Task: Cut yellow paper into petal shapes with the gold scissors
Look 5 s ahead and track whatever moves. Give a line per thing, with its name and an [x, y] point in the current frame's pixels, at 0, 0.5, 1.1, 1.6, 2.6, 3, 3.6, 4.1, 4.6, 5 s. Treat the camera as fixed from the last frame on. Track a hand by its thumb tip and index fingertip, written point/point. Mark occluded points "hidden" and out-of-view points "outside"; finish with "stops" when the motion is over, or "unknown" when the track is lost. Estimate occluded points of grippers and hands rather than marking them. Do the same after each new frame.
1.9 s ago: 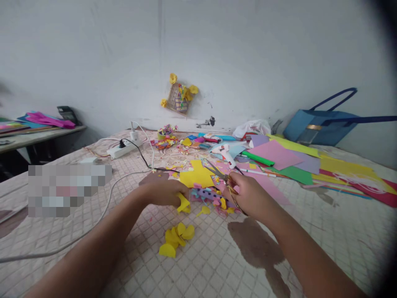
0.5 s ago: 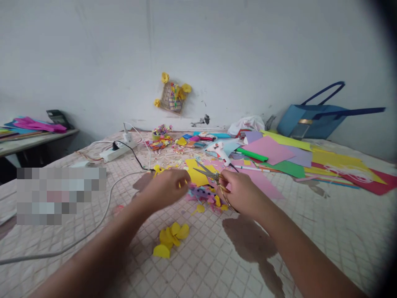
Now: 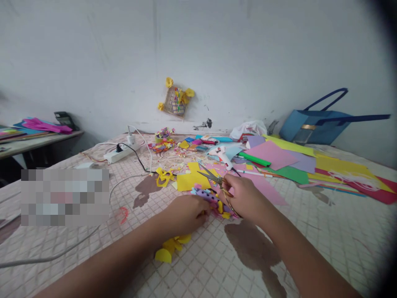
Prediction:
gold scissors: [220, 181] [221, 181] [219, 181] [220, 182] [226, 175] [228, 174] [212, 199] [217, 190] stops
cross-shaped yellow paper sheet: [194, 177] [194, 177] [194, 177] [194, 177] [195, 177] [194, 173] [178, 145] [197, 154] [202, 144] [203, 150]
left hand: [204, 217]/[207, 221] [195, 199]/[193, 204] [202, 215]/[205, 213] [198, 213]/[198, 219] [183, 178]/[177, 176] [179, 176]/[178, 167] [175, 159]/[174, 155] [189, 170]/[183, 156] [191, 172]/[186, 159] [193, 176]/[190, 162]
right hand: [224, 192]/[227, 192] [225, 193]/[228, 192] [224, 192]/[227, 193] [225, 191]/[228, 192] [227, 184]/[232, 185] [224, 181]/[233, 184] [209, 202]/[216, 227] [205, 193]/[212, 208] [207, 193]/[215, 205] [206, 193]/[216, 208]

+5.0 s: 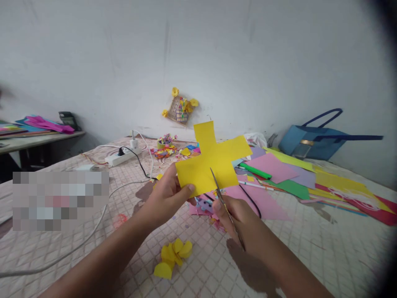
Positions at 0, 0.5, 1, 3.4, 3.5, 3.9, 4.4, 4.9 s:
gold scissors: [221, 198] [222, 198] [223, 199] [224, 204] [224, 205] [224, 210] stops
cross-shaped yellow paper sheet: [212, 161] [214, 162] [217, 164] [217, 179] [215, 189] [214, 189] [211, 191] [207, 196]
left hand: [200, 186]/[196, 171] [199, 188]/[197, 175] [201, 190]/[198, 178] [175, 189]/[186, 175] [172, 188]/[182, 174] [172, 189]/[183, 178] [171, 190]/[184, 179] [172, 191]/[185, 182]

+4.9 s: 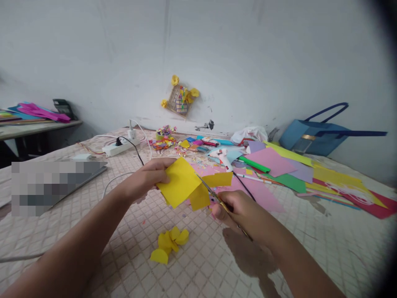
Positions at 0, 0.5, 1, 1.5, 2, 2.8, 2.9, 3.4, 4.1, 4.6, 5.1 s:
gold scissors: [221, 203] [220, 201] [219, 201] [218, 200] [218, 199] [218, 202] [218, 201] [218, 203] [219, 188] [234, 176] [231, 178]
cross-shaped yellow paper sheet: [205, 186] [206, 185] [201, 213] stops
yellow paper rectangle: [179, 182] [179, 183] [181, 186] [183, 191] [184, 192] [189, 199] [189, 198] [191, 202] [189, 194] [207, 187] [206, 194]
left hand: [169, 181]/[183, 172] [169, 183]/[184, 173] [171, 187]/[188, 181] [173, 191]/[190, 182] [173, 191]/[192, 181] [178, 196]/[197, 180] [178, 196]/[198, 179] [180, 198]/[202, 184] [181, 192]/[196, 180] [204, 195]/[206, 184] [198, 191]/[200, 187]
right hand: [209, 208]/[225, 218] [207, 208]/[224, 217] [207, 206]/[223, 217] [206, 209]/[223, 218] [205, 207]/[224, 217] [205, 211]/[223, 217] [204, 209]/[222, 218] [204, 212]/[220, 218] [210, 198]/[218, 212] [213, 190]/[217, 197] unknown

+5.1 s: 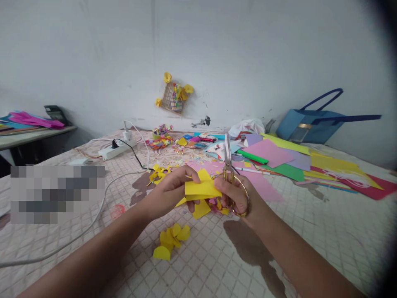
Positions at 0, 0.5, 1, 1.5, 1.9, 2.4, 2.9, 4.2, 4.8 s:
gold scissors: [227, 172] [224, 173] [224, 172] [222, 177] [222, 180] [223, 177] [225, 174] [210, 189] [205, 196]
yellow paper rectangle: [203, 190] [202, 192] [201, 193] [200, 190] [201, 193] [199, 189] [195, 183] [165, 145] [189, 163]
left hand: [195, 187]/[196, 182] [202, 191]/[199, 184] [203, 191]/[199, 182] [200, 190]/[197, 179] [202, 199]/[205, 185] [198, 208]/[204, 179] [198, 181]/[198, 184] [170, 159]/[170, 171] [191, 174]/[188, 185]

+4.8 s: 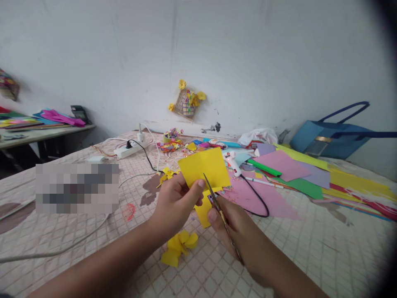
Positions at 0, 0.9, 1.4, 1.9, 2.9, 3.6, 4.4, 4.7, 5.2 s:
gold scissors: [217, 205] [217, 201] [218, 201] [221, 204] [239, 181] [235, 184] [237, 186] [237, 185] [241, 196]
yellow paper rectangle: [203, 170] [205, 173] [209, 177] [208, 182] [213, 206] [211, 202] [215, 196] [214, 196] [218, 204]
left hand: [205, 181]/[201, 192] [207, 185]/[201, 199] [212, 190]/[205, 204] [214, 194]/[209, 206] [220, 206]/[221, 200] [208, 192]/[216, 188] [211, 196]/[217, 183] [213, 198]/[217, 182] unknown
right hand: [206, 214]/[204, 213] [205, 214]/[208, 219] [205, 211]/[201, 213] [206, 211]/[208, 217] [226, 186]/[224, 205] [213, 204]/[224, 212] [218, 198]/[226, 210] [219, 197]/[227, 210] [221, 206]/[230, 218]

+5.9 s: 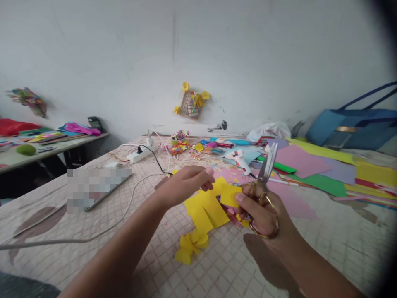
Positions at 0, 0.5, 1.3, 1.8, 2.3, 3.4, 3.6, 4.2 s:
gold scissors: [260, 188] [253, 187] [243, 190] [243, 192] [236, 205] [232, 206] [232, 206] [230, 203]
yellow paper rectangle: [231, 195] [228, 195] [221, 197] [224, 190] [208, 172] [208, 182] stops
left hand: [213, 170]/[214, 187] [229, 194]/[221, 203] [227, 204]/[223, 216] [226, 200]/[221, 205] [207, 179]/[206, 189] [212, 187]/[206, 196] [214, 187]/[207, 198] [217, 189]/[211, 199]
right hand: [234, 194]/[245, 207] [232, 195]/[240, 206] [227, 201]/[233, 209] [223, 198]/[229, 204] [222, 212]/[231, 215] [219, 215]/[233, 219] [219, 215]/[232, 219] [217, 212]/[232, 219]

